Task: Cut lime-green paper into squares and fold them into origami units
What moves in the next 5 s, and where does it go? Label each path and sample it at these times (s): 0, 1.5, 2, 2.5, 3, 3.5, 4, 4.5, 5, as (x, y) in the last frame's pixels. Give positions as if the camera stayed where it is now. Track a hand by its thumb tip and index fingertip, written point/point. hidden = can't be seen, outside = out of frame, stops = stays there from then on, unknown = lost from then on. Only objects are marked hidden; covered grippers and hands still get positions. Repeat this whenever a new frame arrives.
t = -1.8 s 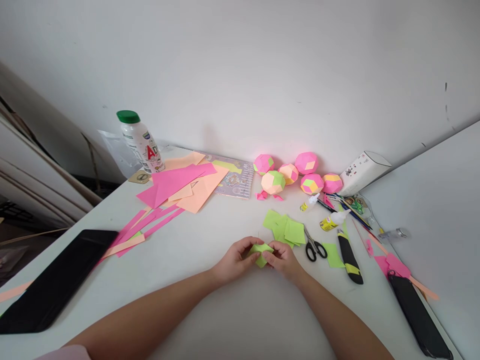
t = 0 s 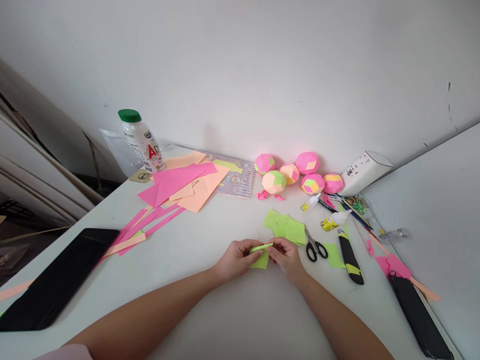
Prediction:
left hand: (264, 250)/(267, 249) (265, 252)/(263, 262) (265, 251)/(263, 260) (265, 252)/(262, 258) (265, 251)/(266, 254) (263, 248)/(262, 254) (264, 248)/(264, 250) (263, 247)/(261, 251) (262, 248)/(256, 252)

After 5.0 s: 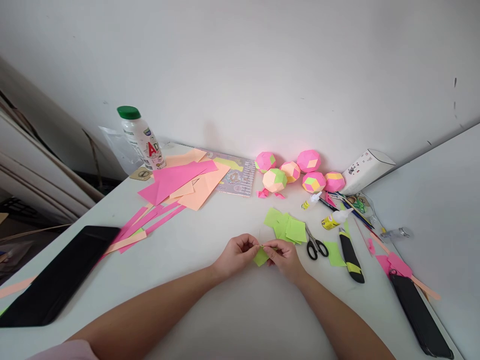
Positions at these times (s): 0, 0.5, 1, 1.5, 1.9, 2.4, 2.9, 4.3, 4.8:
left hand: (263, 246)/(257, 250) (262, 248)/(259, 251) (257, 242)/(250, 246) (257, 238)/(251, 243) (263, 242)/(260, 245) (265, 249)/(267, 255) (266, 249)/(266, 256) (264, 250)/(260, 263) (264, 251)/(266, 262)
right hand: (265, 248)/(261, 250) (264, 249)/(262, 251) (274, 245)/(277, 250) (273, 245)/(271, 246) (269, 246)/(269, 246) (267, 248)/(265, 250) (270, 244)/(266, 246) (271, 243)/(273, 242) (268, 246)/(267, 245)

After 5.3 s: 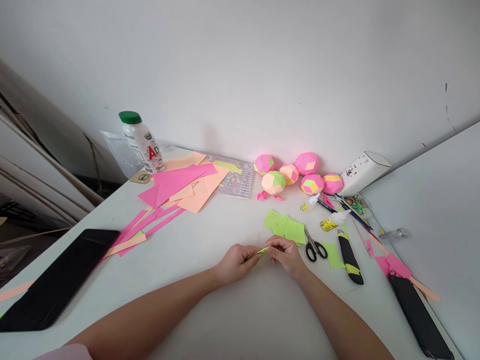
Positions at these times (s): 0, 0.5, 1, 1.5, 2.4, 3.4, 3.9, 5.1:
lime-green paper square: (262, 251) (262, 252) (261, 252) (262, 250) (260, 255) (260, 259) stops
left hand: (261, 254)/(261, 267) (261, 256)/(257, 268) (261, 255)/(256, 268) (261, 253)/(260, 266) (262, 256)/(250, 266) (261, 257)/(255, 267) (259, 257)/(258, 266) (261, 257)/(259, 264)

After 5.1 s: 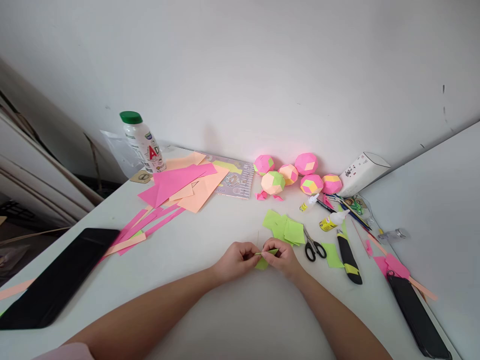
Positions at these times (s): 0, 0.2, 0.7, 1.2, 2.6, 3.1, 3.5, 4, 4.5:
lime-green paper square: (262, 260) (262, 260) (259, 255) (259, 255) (261, 248) (262, 255) (261, 253) (261, 248) (261, 247)
left hand: (261, 257)/(258, 264) (261, 255)/(255, 260) (257, 252)/(253, 256) (258, 251)/(253, 256) (254, 240)/(251, 244) (260, 251)/(253, 256) (258, 243)/(250, 251) (258, 242)/(260, 244) (257, 240)/(260, 239)
right hand: (262, 253)/(265, 256) (264, 251)/(267, 254) (266, 249)/(268, 253) (269, 249)/(272, 254) (272, 245)/(275, 248) (264, 252)/(268, 253) (272, 244)/(275, 247) (267, 243)/(271, 248) (266, 248)/(273, 253)

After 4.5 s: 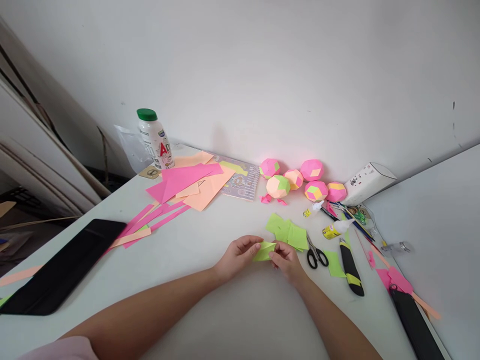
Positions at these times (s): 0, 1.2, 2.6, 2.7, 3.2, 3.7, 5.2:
lime-green paper square: (264, 251) (261, 252) (261, 255) (261, 255) (261, 256) (263, 260) (265, 261)
left hand: (261, 244)/(264, 243) (265, 255)/(268, 244) (265, 254)/(267, 255) (265, 257)/(267, 250) (266, 258)/(268, 253) (265, 253)/(263, 252) (262, 248)/(258, 248)
right hand: (269, 252)/(276, 258) (268, 251)/(270, 256) (269, 251)/(270, 255) (270, 249)/(270, 255) (268, 252)/(265, 248) (265, 255)/(262, 251) (266, 254)/(263, 253)

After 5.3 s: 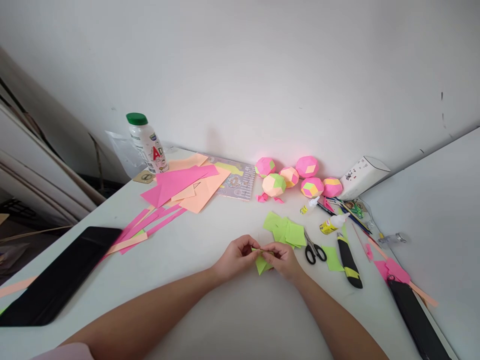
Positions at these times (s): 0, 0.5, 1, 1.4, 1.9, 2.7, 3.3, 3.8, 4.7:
lime-green paper square: (263, 262) (262, 262) (264, 256) (263, 262) (262, 258) (260, 249) (256, 257) stops
left hand: (262, 251)/(257, 251) (261, 252)/(258, 255) (254, 242)/(249, 245) (261, 254)/(257, 256) (257, 247)/(250, 251) (258, 237)/(257, 239) (258, 240)/(257, 244) (263, 253)/(263, 241) (264, 251)/(263, 245)
right hand: (262, 254)/(259, 253) (262, 254)/(259, 253) (266, 248)/(265, 247) (263, 253)/(262, 253) (269, 251)/(271, 253) (267, 246)/(266, 243) stops

